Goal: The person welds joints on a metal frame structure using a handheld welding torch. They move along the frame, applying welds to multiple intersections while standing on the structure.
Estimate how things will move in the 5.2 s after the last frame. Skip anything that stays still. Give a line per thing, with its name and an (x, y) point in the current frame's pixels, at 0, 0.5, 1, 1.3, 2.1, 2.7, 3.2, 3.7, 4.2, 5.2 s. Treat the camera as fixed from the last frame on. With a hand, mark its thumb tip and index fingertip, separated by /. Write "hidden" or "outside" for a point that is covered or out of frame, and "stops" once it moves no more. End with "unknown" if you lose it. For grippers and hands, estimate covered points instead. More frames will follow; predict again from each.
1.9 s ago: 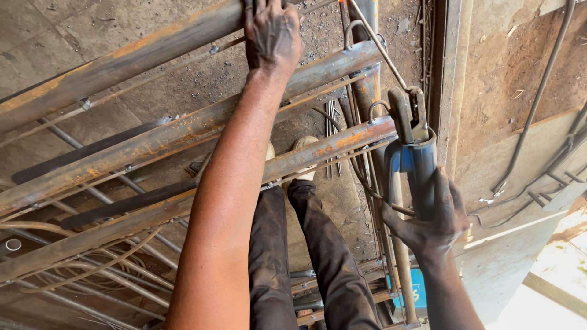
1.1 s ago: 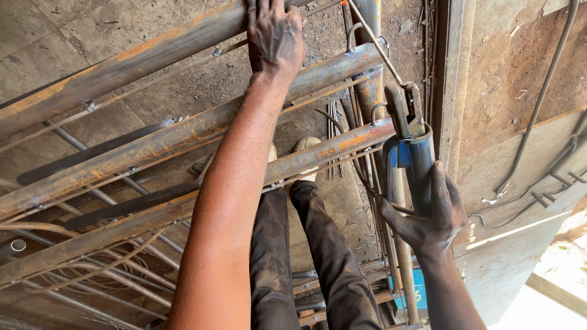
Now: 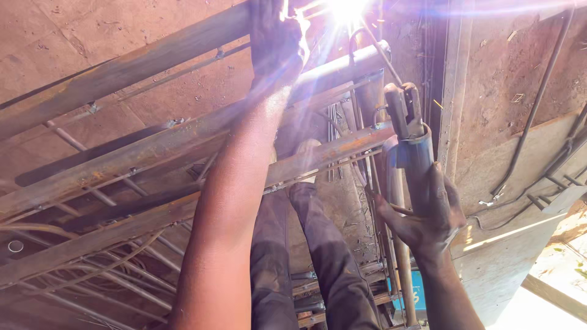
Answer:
blue electrode holder with welding rod: (415, 156) (418, 162) (413, 164) (410, 165) (412, 172) (411, 175) (411, 176) (407, 176) (404, 179) (418, 183)
left hand: (295, 25)/(294, 19) (295, 22)/(298, 18) (308, 43)/(302, 34) (310, 44)/(301, 44) (313, 43)/(307, 42) (303, 53)/(304, 44) (307, 64)/(304, 48) (309, 71)/(307, 54) (320, 72)/(311, 59) (308, 75)/(305, 61)
right hand: (377, 199)/(436, 163) (382, 203)/(439, 172) (378, 201)/(432, 172) (377, 200)/(430, 171) (380, 210)/(429, 182) (379, 211)/(427, 182) (380, 210)/(427, 184) (378, 209)/(422, 182) (375, 206)/(419, 184) (381, 212)/(430, 193)

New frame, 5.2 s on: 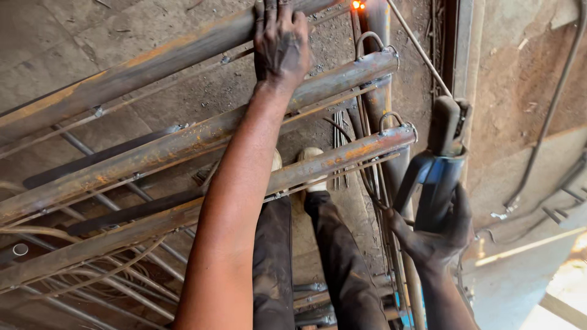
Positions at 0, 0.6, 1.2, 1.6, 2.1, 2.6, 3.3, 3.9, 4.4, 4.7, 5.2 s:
blue electrode holder with welding rod: (440, 172) (417, 190) (404, 173) (397, 173) (392, 176) (391, 174) (393, 172) (399, 175) (399, 175) (402, 174) (405, 168)
left hand: (298, 40)/(295, 20) (310, 79)/(304, 66) (310, 56)/(301, 47) (309, 56)/(310, 42) (303, 57)/(308, 40) (311, 64)/(313, 48) (309, 59)/(310, 49) (306, 55)/(310, 40) (305, 58)/(304, 39) (307, 54)/(306, 35) (241, 88)/(219, 56)
right hand: (391, 212)/(457, 186) (384, 220)/(428, 200) (377, 198)/(414, 188) (376, 197)/(409, 185) (370, 198)/(402, 188) (369, 199)/(402, 185) (372, 197)/(404, 185) (373, 198)/(410, 187) (373, 198)/(408, 187) (375, 197)/(413, 187) (379, 198)/(418, 172)

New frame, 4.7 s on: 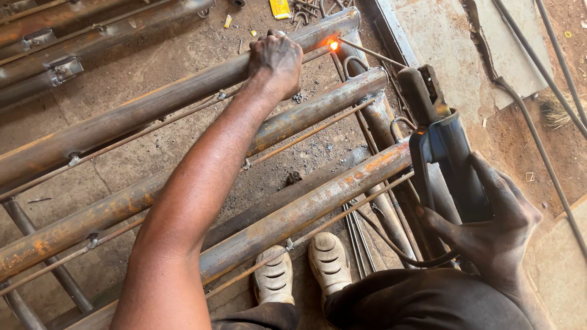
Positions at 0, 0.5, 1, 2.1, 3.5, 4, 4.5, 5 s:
blue electrode holder with welding rod: (449, 142) (447, 132) (368, 137) (360, 139) (351, 137) (400, 119) (490, 122) (536, 165)
left hand: (281, 73)/(278, 55) (207, 106)/(181, 68) (193, 91)/(174, 70) (203, 97)/(179, 58) (202, 102)/(180, 71) (204, 95)/(180, 65) (189, 100)/(168, 61) (227, 158)/(221, 117)
right hand: (424, 205)/(476, 157) (431, 202)/(471, 135) (387, 189)/(392, 135) (383, 197)/(385, 139) (377, 195)/(379, 137) (400, 183)/(430, 112) (495, 205)/(485, 137) (559, 185)/(516, 164)

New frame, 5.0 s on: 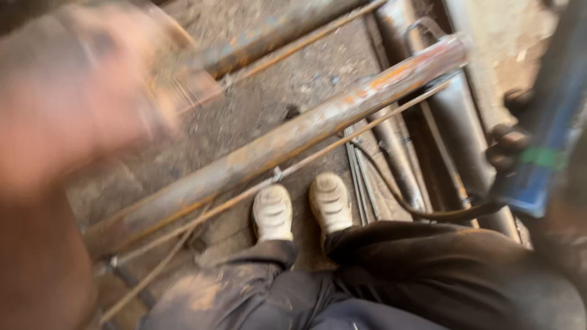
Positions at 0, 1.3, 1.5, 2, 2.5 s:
blue electrode holder with welding rod: (555, 110) outside outside hidden hidden
thin metal rod: hidden hidden (259, 210) outside hidden
left hand: (190, 101)/(179, 50) (249, 201)/(245, 190) (254, 231)/(251, 220) outside unknown
right hand: (577, 133)/(532, 110) outside unknown

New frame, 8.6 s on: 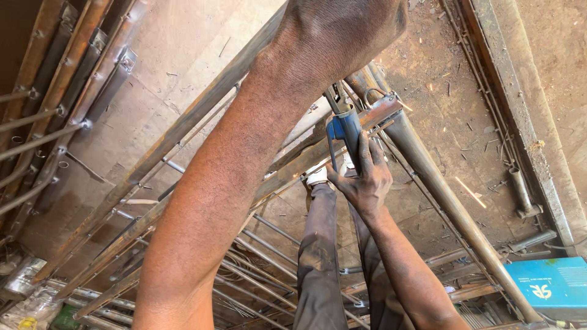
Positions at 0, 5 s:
blue electrode holder with welding rod: (349, 130) (347, 177)
right hand: (324, 164)/(364, 123) (320, 198)/(361, 162)

